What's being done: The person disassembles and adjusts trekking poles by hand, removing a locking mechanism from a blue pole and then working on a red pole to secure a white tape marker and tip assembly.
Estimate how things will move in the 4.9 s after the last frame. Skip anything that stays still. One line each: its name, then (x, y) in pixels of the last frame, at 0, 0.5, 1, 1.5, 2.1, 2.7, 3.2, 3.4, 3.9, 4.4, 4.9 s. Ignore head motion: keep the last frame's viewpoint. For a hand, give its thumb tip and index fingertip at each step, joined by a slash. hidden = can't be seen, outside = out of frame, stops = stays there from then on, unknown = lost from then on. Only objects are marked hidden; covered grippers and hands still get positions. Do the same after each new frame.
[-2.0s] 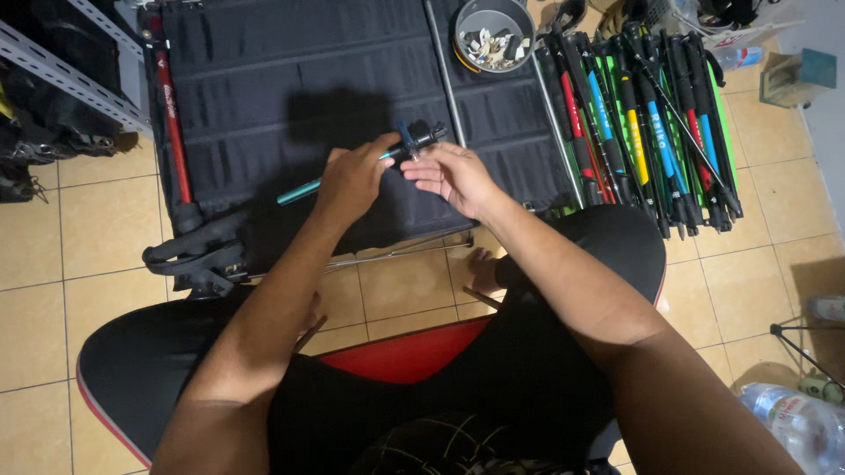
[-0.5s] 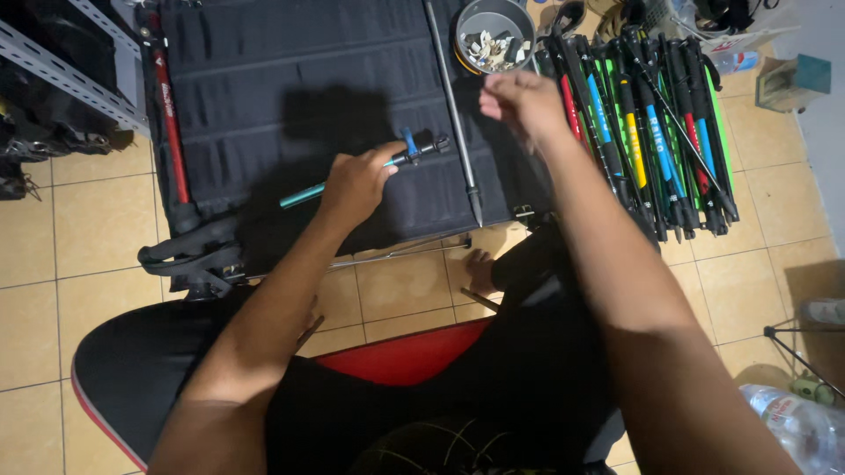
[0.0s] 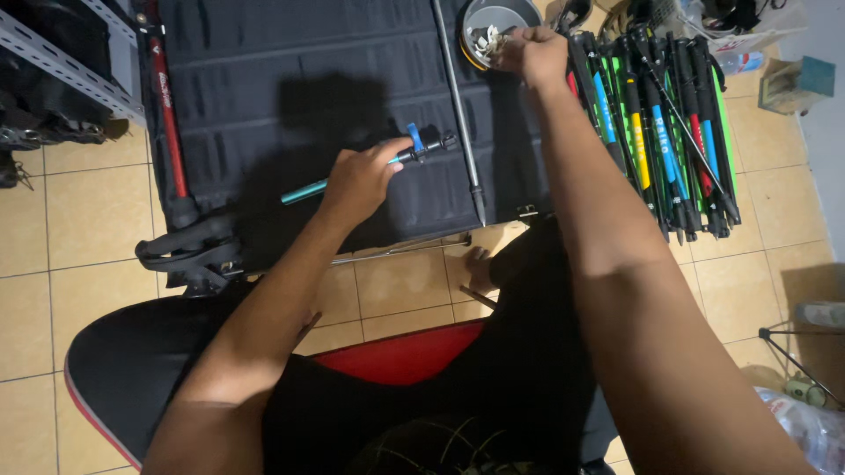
blue trekking pole with black grip: (291, 197) (290, 199) (290, 196) (293, 200) (295, 205) (274, 179) (264, 178) (266, 178) (235, 168) (258, 171) (228, 160)
blue lock lever: (415, 137) (413, 139) (412, 111) (506, 29) (506, 39) stops
silver middle pole section with black clamp: hidden hidden hidden hidden hidden (452, 167) (460, 152) (449, 162) (464, 144) (488, 156) (499, 136)
left hand: (398, 167)/(411, 143) (401, 166)/(413, 140) (401, 164)/(404, 139) (401, 174)/(410, 151) (409, 177)/(416, 156) (416, 177)/(418, 154) (404, 170)/(407, 148) (410, 176)/(416, 153) (390, 163)/(392, 142) (400, 170)/(403, 151) (379, 158)/(384, 137)
right hand: (504, 41)/(517, 42) (420, 154)/(418, 142) (416, 130)/(413, 118) (506, 39)/(511, 31) (430, 184)/(426, 155) (433, 187)/(439, 160) (458, 168)/(472, 160) (446, 173)/(449, 154) (459, 155)/(490, 150) (431, 173)/(447, 166) (460, 155)/(493, 147)

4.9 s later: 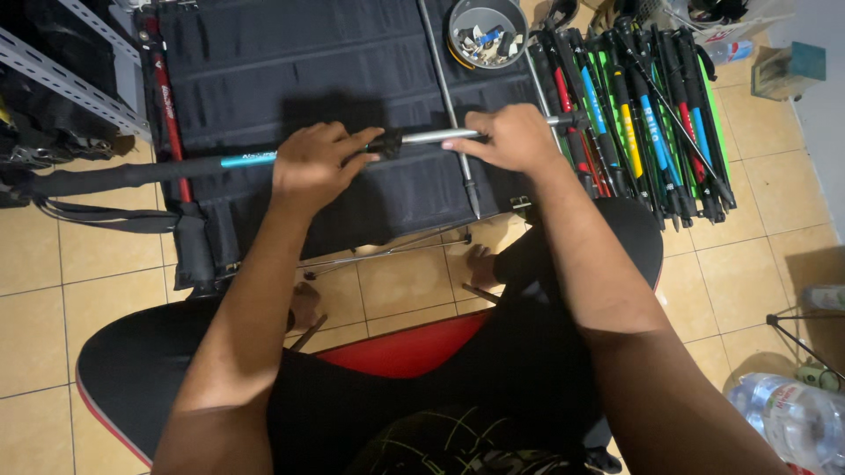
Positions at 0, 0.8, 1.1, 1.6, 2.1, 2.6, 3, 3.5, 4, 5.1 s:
blue trekking pole with black grip: (228, 162) (250, 165) (247, 167) (215, 167) (244, 165) (168, 178) (298, 141) (351, 104) (386, 105) (383, 104)
silver middle pole section with black clamp: (486, 129) (509, 150) (517, 139) (519, 125) (534, 138) (600, 127) (530, 139) (526, 146) (523, 148) (424, 77)
left hand: (372, 155)/(376, 135) (391, 163)/(392, 148) (391, 157)/(392, 144) (362, 157)/(364, 138) (389, 159)/(392, 144) (317, 150)/(316, 122) (404, 181)/(420, 177) (409, 193)/(424, 196) (391, 196)/(415, 191) (396, 183)/(370, 155)
right hand: (449, 149)/(481, 140) (417, 171)/(434, 161) (420, 169)/(448, 153) (455, 150)/(489, 138) (417, 169)/(439, 155) (507, 97)/(529, 99) (428, 150)/(452, 141) (431, 136)/(448, 138) (428, 139)/(444, 139) (425, 140)/(438, 140)

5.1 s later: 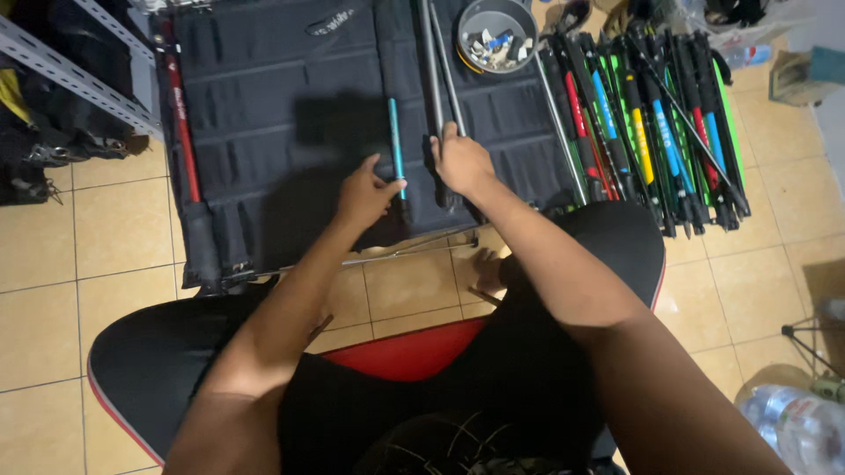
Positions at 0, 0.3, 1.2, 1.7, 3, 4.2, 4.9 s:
blue trekking pole with black grip: (392, 106) (396, 104) (445, 90) (478, 61) (640, 105) (653, 98) (654, 92)
silver middle pole section with black clamp: (433, 79) (426, 83) (449, 80) (458, 57) (625, 105) (641, 85) (660, 92)
thin silver pole section with pointed tip: (453, 99) (453, 99) (448, 90) (457, 66) (615, 106) (616, 98) (654, 84)
left hand: (403, 184)/(378, 157) (402, 186)/(386, 159) (421, 170)/(421, 159) (416, 174)/(414, 141) stops
right hand: (433, 142)/(447, 142) (431, 153)/(442, 139) (436, 140)/(454, 127) (470, 120)/(480, 104) (610, 145)/(629, 137) (603, 130)/(633, 127) (608, 135)/(646, 95)

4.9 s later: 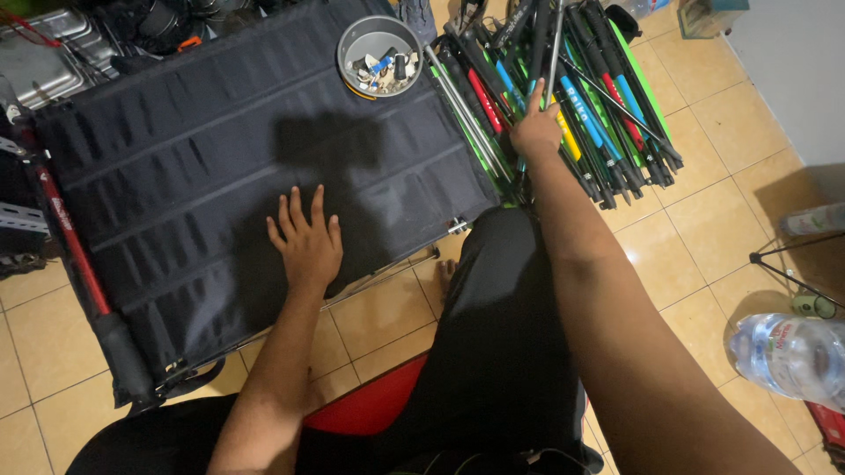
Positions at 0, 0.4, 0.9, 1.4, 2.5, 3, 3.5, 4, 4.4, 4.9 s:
blue trekking pole with black grip: (536, 87) (522, 90) (518, 104) stops
silver middle pole section with black clamp: (549, 79) (550, 76) (556, 68) (526, 126) stops
thin silver pole section with pointed tip: (543, 73) (537, 72) (539, 65) (513, 120) stops
red trekking pole with black grip: (79, 255) (79, 255) (79, 255) (79, 255) (211, 262) (239, 272) (218, 297) (216, 295) (205, 297) (210, 292)
left hand: (333, 219)/(318, 189) (333, 219)/(318, 188) (334, 219)/(319, 189) (268, 240)/(255, 223) (136, 290)/(150, 276) (191, 301)/(193, 284) (321, 255)/(319, 232) (310, 250)/(308, 231) (307, 246)/(305, 225) (297, 247)/(299, 217)
right hand: (521, 127)/(545, 79) (508, 122)/(534, 83) (504, 117)/(541, 81) (369, 175)/(375, 143) (383, 189)/(381, 140) (373, 219)/(373, 203) (366, 238)/(364, 218) (361, 231)/(359, 219) (368, 229)/(359, 203) (347, 191)/(364, 199)

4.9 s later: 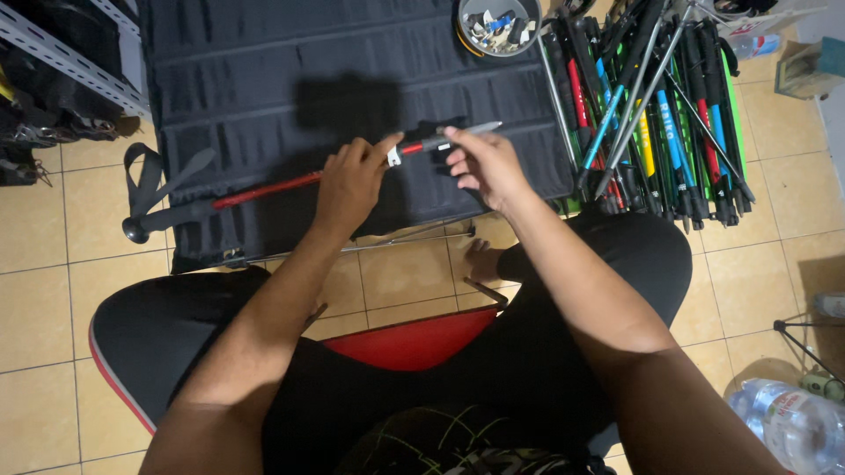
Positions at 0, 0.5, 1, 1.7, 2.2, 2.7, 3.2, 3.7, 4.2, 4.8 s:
red trekking pole with black grip: (309, 178) (308, 182) (304, 183) (312, 196) (305, 201) (309, 200) (305, 196) stops
left hand: (384, 167)/(397, 137) (379, 168)/(420, 146) (374, 169)/(416, 143) (391, 187)/(410, 155) (412, 185)/(415, 155) (412, 177)/(429, 148) (415, 167)/(430, 140) (414, 166)/(429, 140) stops
right hand: (447, 127)/(453, 141) (434, 149)/(435, 154) (442, 150)/(441, 152) (446, 173)/(452, 162) (445, 174)/(445, 149) (443, 175)/(459, 155) (438, 154)/(436, 175) (439, 163)/(444, 164) (436, 155)/(436, 178) (438, 156)/(441, 167)

